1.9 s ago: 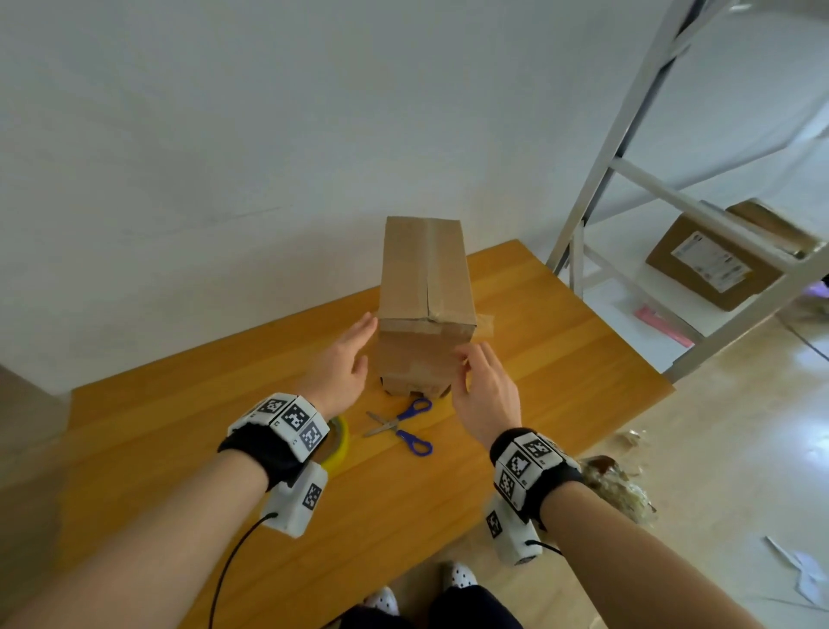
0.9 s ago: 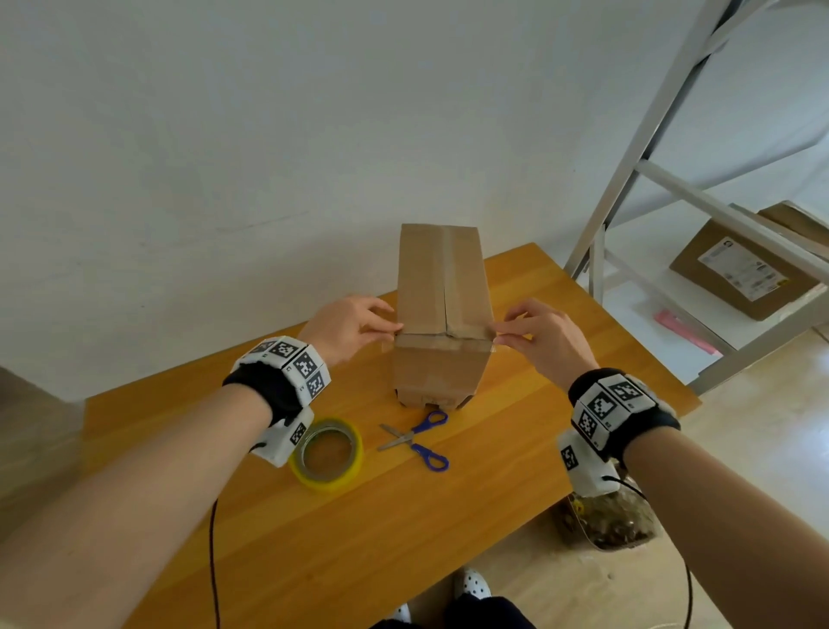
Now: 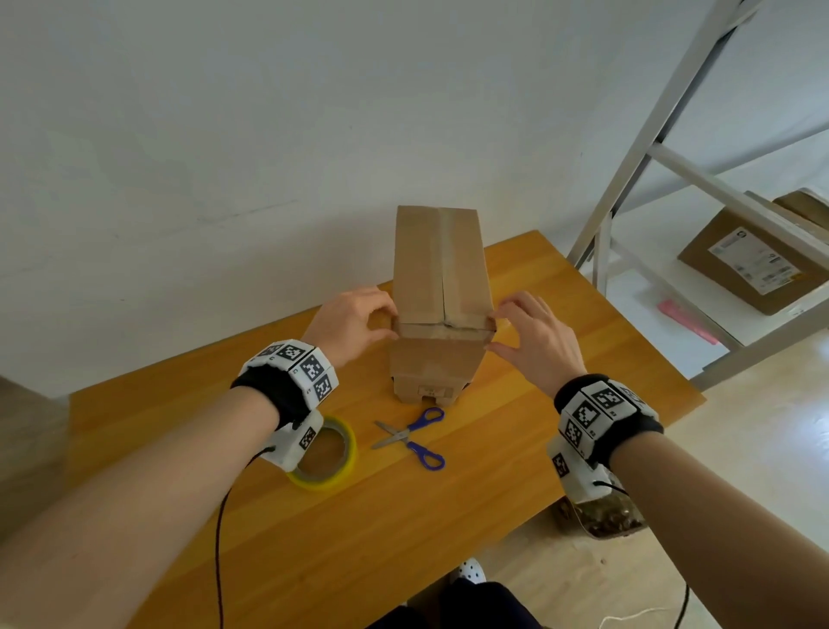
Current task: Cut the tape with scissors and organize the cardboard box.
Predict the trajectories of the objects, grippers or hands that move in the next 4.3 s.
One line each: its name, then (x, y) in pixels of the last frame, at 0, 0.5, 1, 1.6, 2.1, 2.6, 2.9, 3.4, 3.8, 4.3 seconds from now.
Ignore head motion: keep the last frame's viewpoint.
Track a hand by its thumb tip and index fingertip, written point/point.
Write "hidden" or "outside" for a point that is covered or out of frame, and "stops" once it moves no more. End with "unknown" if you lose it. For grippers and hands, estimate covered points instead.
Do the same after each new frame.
left hand: (396, 334)/(396, 317) (387, 356)/(393, 304) (406, 369)/(388, 319) (407, 326)/(386, 289) (413, 316)/(414, 279) (426, 317)/(433, 290) (411, 318)/(420, 295) (393, 323)/(407, 293) (399, 327)/(403, 290) (397, 325)/(406, 301)
right hand: (488, 351)/(494, 322) (496, 370)/(505, 310) (487, 383)/(500, 326) (495, 329)/(500, 296) (476, 333)/(480, 300) (441, 324)/(472, 313) (470, 331)/(478, 305) (489, 327)/(486, 311) (483, 331)/(488, 315) (486, 339)/(491, 326)

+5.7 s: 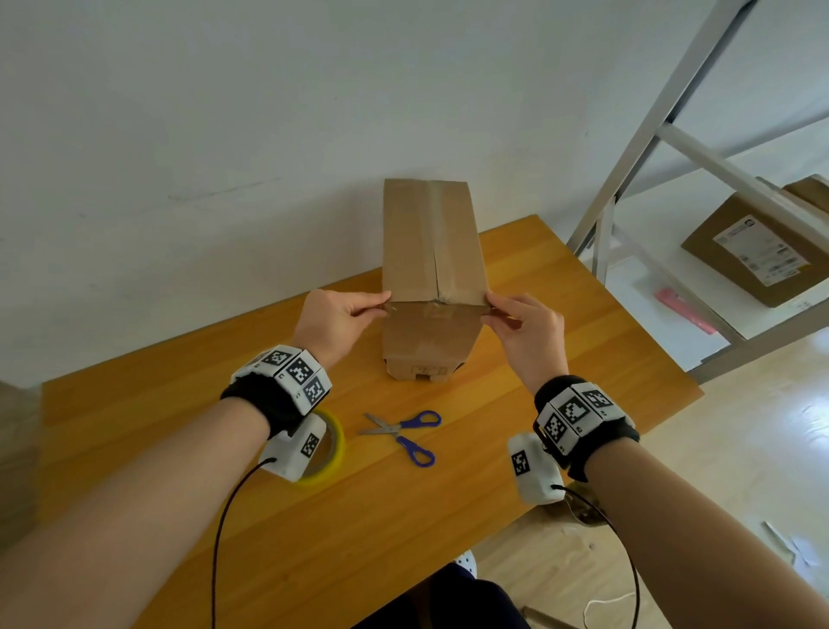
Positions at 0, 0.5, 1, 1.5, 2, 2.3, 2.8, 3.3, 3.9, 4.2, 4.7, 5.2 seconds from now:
brown cardboard box: (433, 278) (435, 277) (432, 274) (429, 272) (431, 268) (426, 270) (402, 283) (373, 306) (369, 284) (370, 286) (386, 305) (388, 302)
left hand: (382, 310)/(385, 291) (394, 302)/(390, 292) (403, 300)/(387, 287) (400, 316)/(366, 279) (438, 327)/(370, 298) (454, 319)/(337, 272) (421, 309)/(302, 270) (337, 310)/(274, 268) (285, 271)/(278, 281) (257, 272)/(270, 295) (256, 291)/(295, 308) (274, 288)/(307, 316)
right hand: (486, 314)/(488, 290) (482, 306)/(483, 297) (471, 311)/(482, 288) (484, 290)/(488, 279) (479, 282)/(461, 289) (470, 277)/(461, 266) (435, 287)/(423, 265) (449, 280)/(461, 260) (447, 276)/(447, 264) (460, 254)/(445, 263) (480, 266)/(455, 268) (475, 264)/(453, 271)

